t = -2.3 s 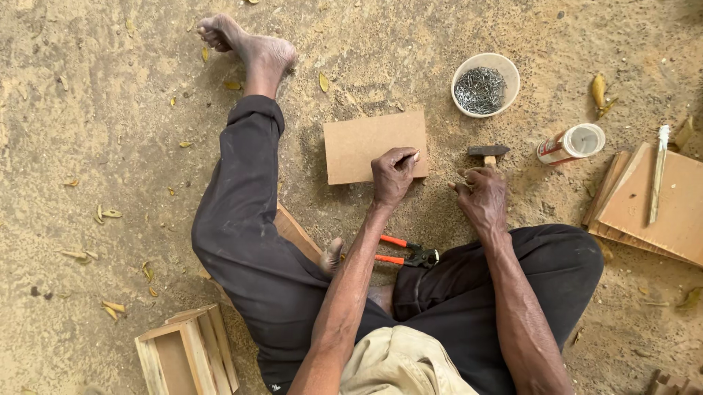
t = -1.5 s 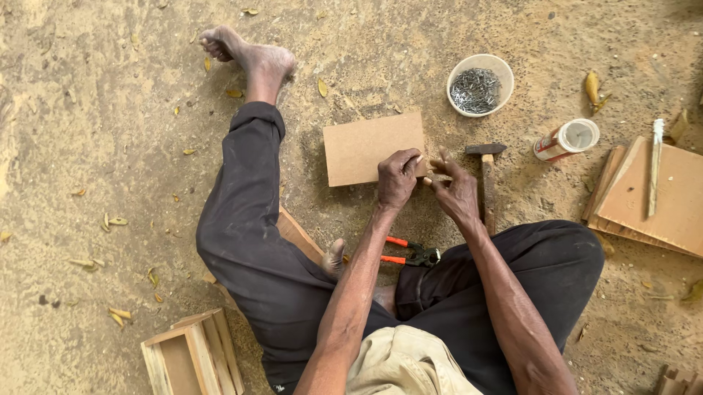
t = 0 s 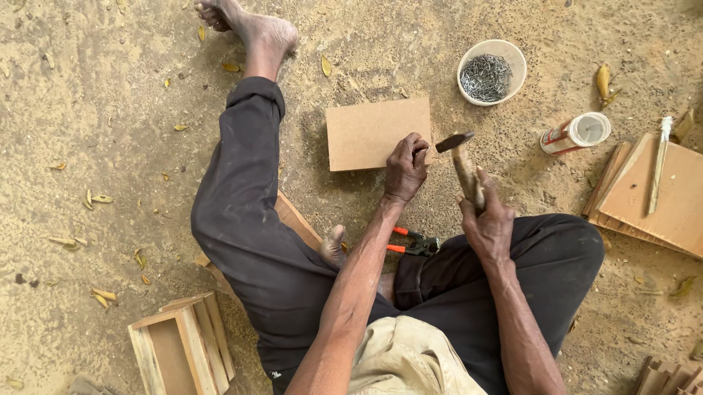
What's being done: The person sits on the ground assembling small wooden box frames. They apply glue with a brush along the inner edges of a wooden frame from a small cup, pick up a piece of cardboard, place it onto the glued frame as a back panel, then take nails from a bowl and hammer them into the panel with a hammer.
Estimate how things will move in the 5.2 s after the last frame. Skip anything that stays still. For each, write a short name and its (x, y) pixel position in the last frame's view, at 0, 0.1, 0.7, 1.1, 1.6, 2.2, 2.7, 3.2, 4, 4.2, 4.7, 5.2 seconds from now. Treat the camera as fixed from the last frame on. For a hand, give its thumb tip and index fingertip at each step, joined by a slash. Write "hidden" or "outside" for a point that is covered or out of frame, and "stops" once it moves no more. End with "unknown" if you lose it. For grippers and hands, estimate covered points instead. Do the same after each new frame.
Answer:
hammer with wooden handle: (465, 171) (461, 172) (458, 170) (464, 168) (453, 169) (461, 166) (456, 166) (450, 169) (454, 171) (457, 165) (451, 164) (447, 167)
left hand: (425, 146)/(420, 135) (425, 147)/(419, 135) (425, 145)/(419, 134) (429, 147)/(428, 140) (416, 162)/(420, 142) (416, 163)/(417, 143) (420, 164)/(414, 142) (422, 162)/(415, 140) (417, 161)/(415, 141) (412, 159)/(414, 140) (418, 158)/(415, 138) (422, 162)/(414, 141)
right hand: (467, 195)/(479, 171) (462, 198)/(473, 171) (463, 195)/(466, 174) (466, 198)/(475, 173) (456, 198)/(462, 171) (461, 195)/(465, 171) (454, 196)/(461, 171) (456, 193)/(454, 173) (453, 196)/(459, 176) (451, 194)/(460, 171) (452, 195)/(455, 173) (451, 198)/(452, 174)

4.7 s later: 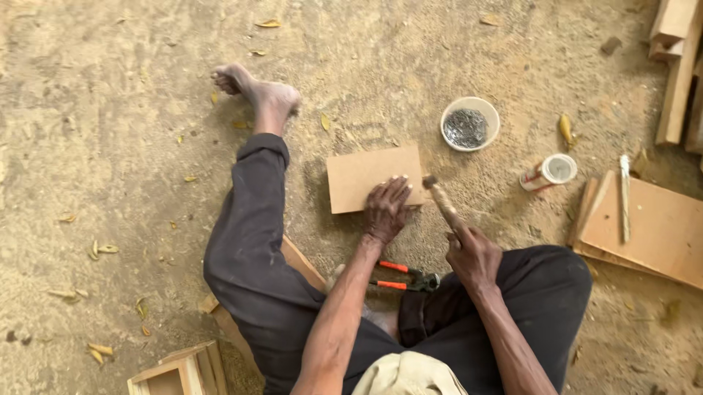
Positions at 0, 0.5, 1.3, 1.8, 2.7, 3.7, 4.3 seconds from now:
hammer with wooden handle: (446, 206) (443, 209) (460, 218) (463, 246) stops
left hand: (415, 202)/(411, 185) (419, 206)/(411, 187) (421, 215)/(411, 185) (360, 182)/(350, 154) (349, 201)/(342, 198) (352, 202)/(343, 197) (454, 146)/(467, 140)
right hand: (449, 235)/(450, 215) (448, 238)/(448, 216) (454, 246)/(462, 219) (397, 249)/(406, 226) (409, 224)/(422, 202) (407, 222)/(422, 190) (455, 221)/(458, 203)

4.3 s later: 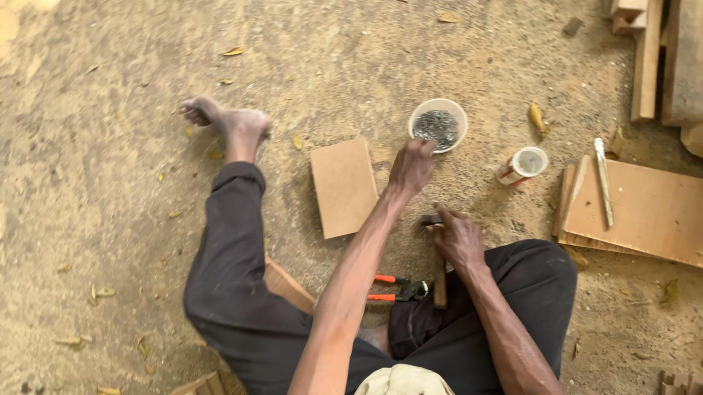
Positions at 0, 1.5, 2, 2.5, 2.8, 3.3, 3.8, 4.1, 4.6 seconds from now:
hammer with wooden handle: (439, 252) (442, 254) (439, 255) (435, 258) (435, 258) (425, 248) (427, 242) (413, 249) (396, 245)
left hand: (423, 152)/(435, 145) (360, 208)/(364, 205) (370, 217)/(370, 213) (368, 219)/(369, 216) (372, 221)/(375, 215) (372, 221)/(372, 213) (373, 222)/(375, 218) (370, 225)/(371, 218) (369, 221)/(362, 212)
right hand: (435, 228)/(436, 208) (442, 228)/(441, 210) (437, 237)/(440, 222) (426, 276)/(446, 240) (419, 275)/(439, 240) (421, 275)/(443, 244) (420, 273)/(438, 244) (411, 278)/(428, 247) (405, 275)/(405, 246)

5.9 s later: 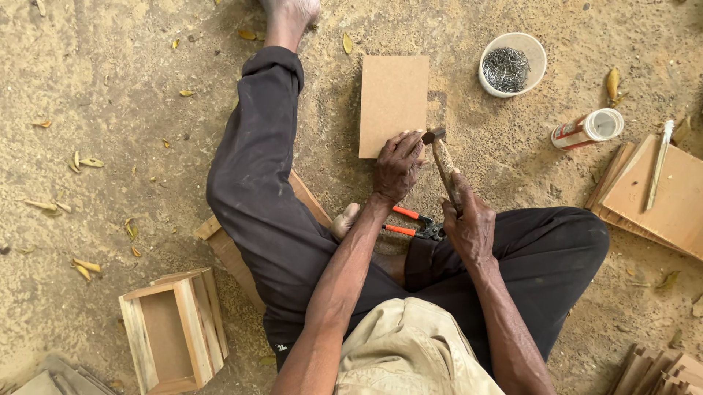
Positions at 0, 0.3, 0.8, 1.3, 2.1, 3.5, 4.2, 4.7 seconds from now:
left hand: (423, 160)/(423, 141) (422, 161)/(423, 143) (422, 158)/(424, 143) (422, 160)/(417, 129) (412, 157)/(410, 125) (416, 153)/(409, 123) stops

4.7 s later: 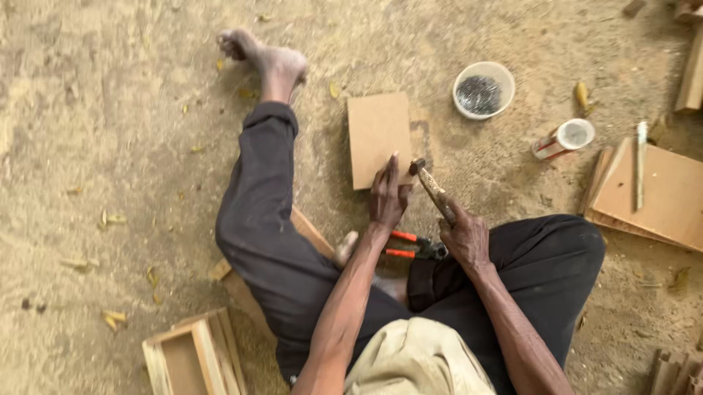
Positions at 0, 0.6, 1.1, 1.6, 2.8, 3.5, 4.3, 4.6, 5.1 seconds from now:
hammer with wooden handle: (434, 191) (457, 164) (455, 165) (460, 162) (463, 167) (460, 163) (461, 156) stops
left hand: (413, 182)/(394, 152) (414, 120)/(397, 83) (429, 108)/(432, 90) (473, 87)/(472, 96) (494, 82)/(498, 85) (405, 104)/(403, 101) (400, 100)/(401, 94) (400, 99)/(400, 93) (403, 100)/(400, 87)
right hand: (442, 220)/(444, 194) (450, 181)/(464, 174) (446, 184)/(459, 173) (447, 180)/(465, 171) (456, 179)/(468, 168) (451, 182)/(467, 172) (421, 132)/(441, 102) (408, 127)/(432, 93) (453, 181)/(468, 144)

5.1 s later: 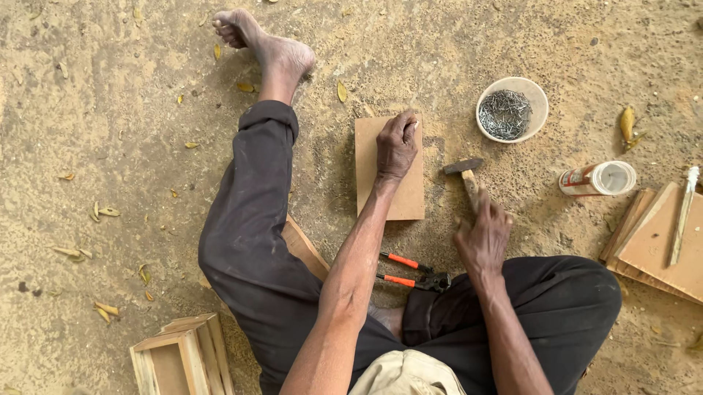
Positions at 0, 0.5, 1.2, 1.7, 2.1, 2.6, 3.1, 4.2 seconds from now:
hammer with wooden handle: (473, 192) (471, 197) (445, 139) (447, 138) (445, 145) (443, 136) (443, 141) (435, 148)
left hand: (414, 122)/(412, 108) (414, 123)/(411, 111) (413, 123)/(408, 111) (413, 125)/(409, 112) (425, 144)/(417, 125) (422, 142)/(418, 137) (420, 143)/(413, 127) (421, 143)/(408, 120)
right hand: (460, 219)/(480, 182) (463, 214)/(473, 202) (452, 174)/(455, 149) (458, 177)/(457, 147) (452, 181)/(456, 152) (453, 176)/(452, 147) (451, 180)/(452, 152) (447, 180)/(442, 155)

